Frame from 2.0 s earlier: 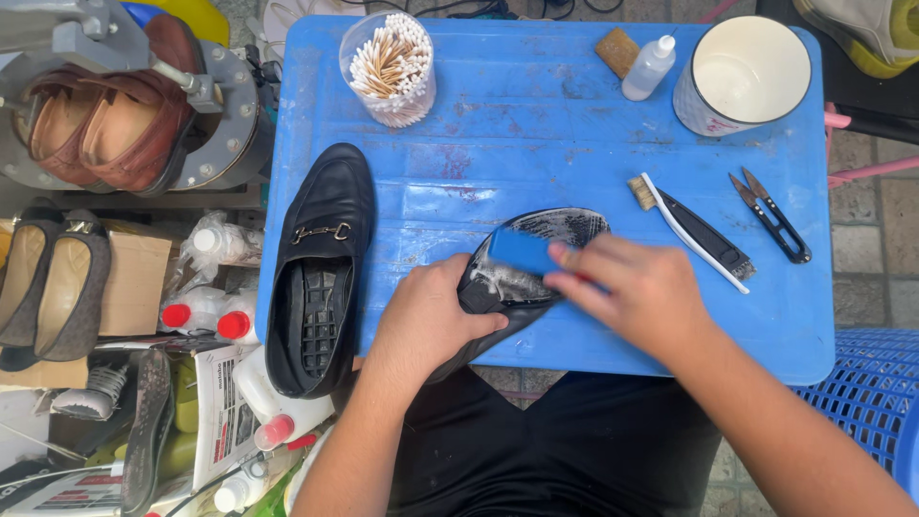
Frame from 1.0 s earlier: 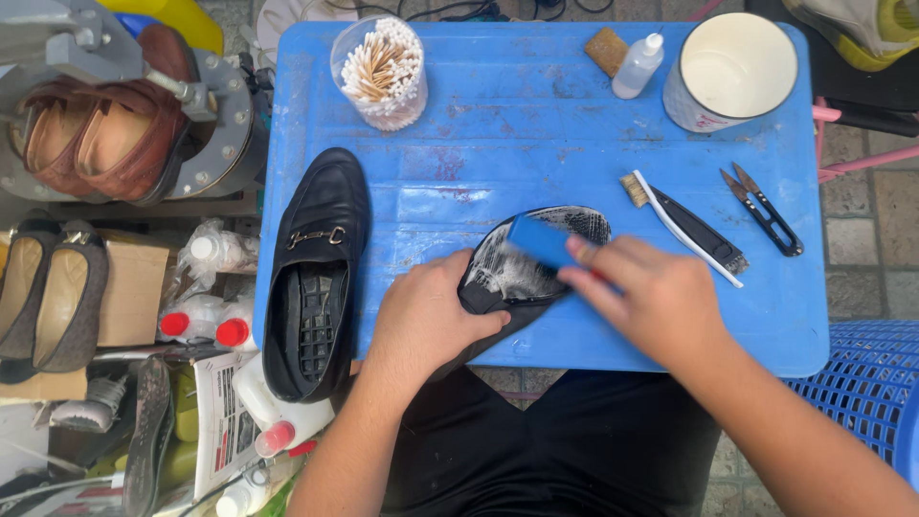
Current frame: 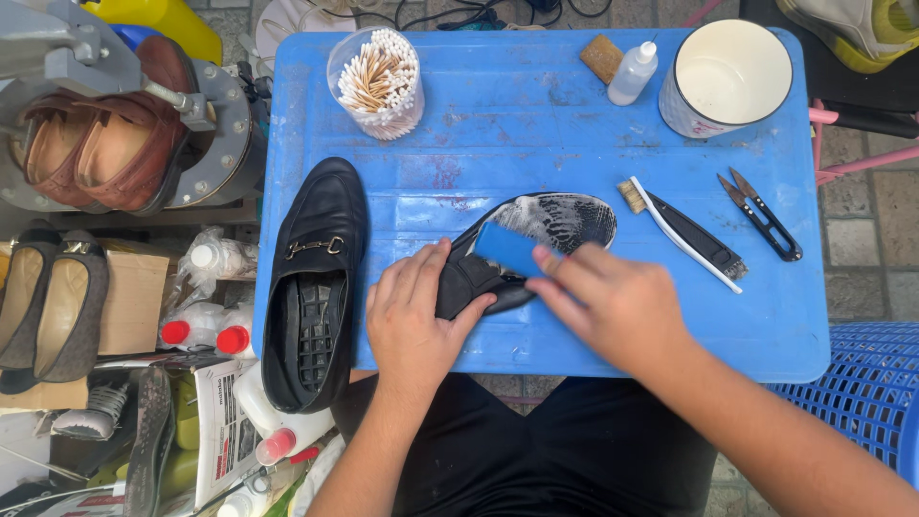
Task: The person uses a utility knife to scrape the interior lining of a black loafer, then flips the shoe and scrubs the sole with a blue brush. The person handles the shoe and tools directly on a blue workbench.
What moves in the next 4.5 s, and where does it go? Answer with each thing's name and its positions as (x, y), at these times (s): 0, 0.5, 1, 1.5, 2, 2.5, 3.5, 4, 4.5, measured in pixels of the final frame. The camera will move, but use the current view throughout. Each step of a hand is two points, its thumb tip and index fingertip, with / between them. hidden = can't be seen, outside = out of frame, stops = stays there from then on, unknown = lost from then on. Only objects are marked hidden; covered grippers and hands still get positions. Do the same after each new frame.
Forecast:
blue brush with red handle: (521, 254) (549, 212) (541, 242) (541, 243) (516, 277) (536, 264) (613, 230) (586, 257) (603, 266)
left hand: (493, 299)/(442, 241) (493, 296)/(440, 249) (494, 298)/(440, 252) (488, 297)/(439, 249) (481, 313)/(444, 245) (491, 328)/(439, 249) (487, 311)/(435, 256) stops
right hand: (537, 288)/(542, 254) (556, 242)/(570, 215) (556, 273)/(563, 244) (555, 277)/(563, 244) (551, 298)/(531, 279) (565, 283)/(551, 261) (610, 263)/(628, 238) (589, 292)/(609, 264) (609, 293)/(624, 266)

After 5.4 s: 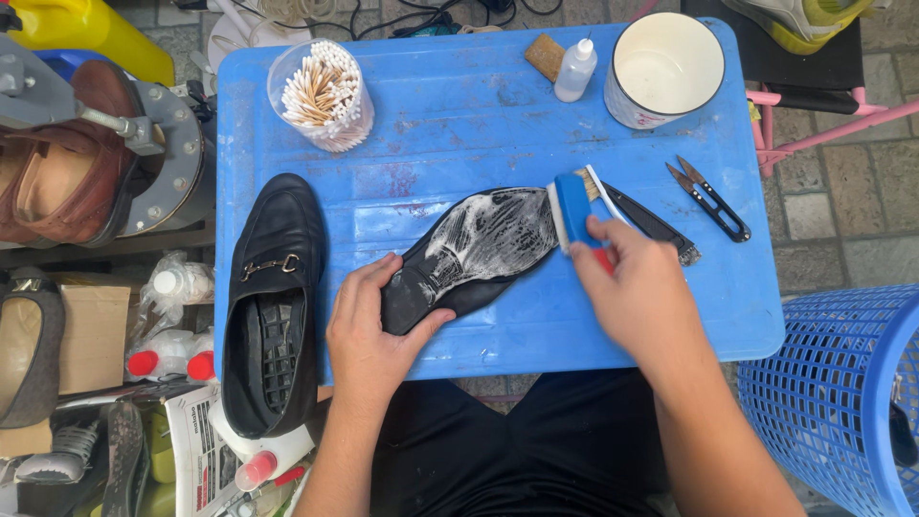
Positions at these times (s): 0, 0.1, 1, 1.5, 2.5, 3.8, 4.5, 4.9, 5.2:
black loafer with soapy sole: (471, 256) (469, 259) (461, 261) (456, 269) (455, 257) (464, 256) stops
blue brush with red handle: (577, 220) (571, 258) (469, 219) (437, 237) (443, 250) (557, 211) (522, 276) (522, 276) (571, 241)
left hand: (452, 313)/(396, 262) (450, 311)/(395, 261) (455, 314)/(385, 274) (454, 313)/(383, 279) (455, 312)/(380, 276) (452, 310)/(372, 271) (454, 316)/(384, 270) stops
right hand: (576, 247)/(594, 224) (568, 292)/(586, 264) (498, 237)/(486, 209) (463, 243)/(457, 217) (464, 269)/(458, 241) (569, 236)/(578, 207) (534, 306)/(547, 282) (532, 310)/(546, 283) (564, 277)/(581, 252)

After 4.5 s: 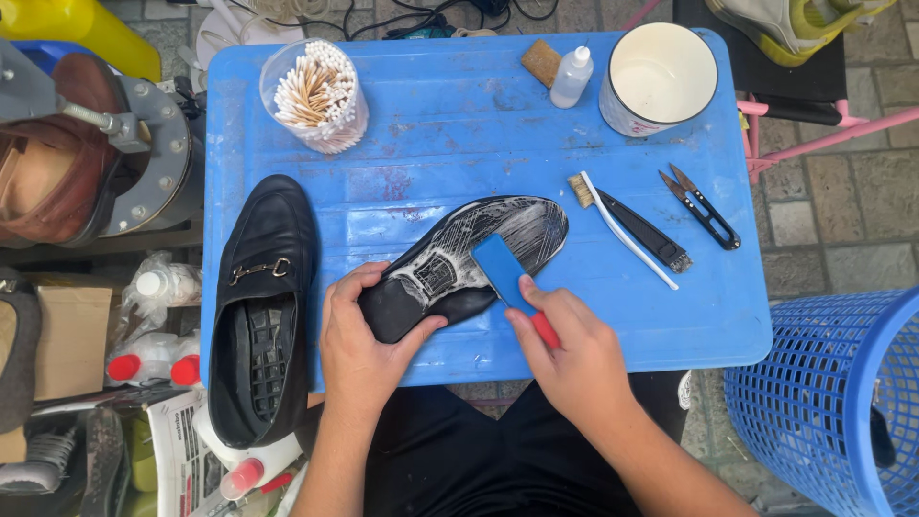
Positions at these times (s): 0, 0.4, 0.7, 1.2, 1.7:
blue brush with red handle: (510, 281) (510, 281) (558, 245) (509, 273) (523, 226)
right hand: (523, 311)/(535, 286) (520, 314)/(534, 288) (552, 281)/(568, 257) (523, 299)/(535, 272) (521, 260)/(535, 237)

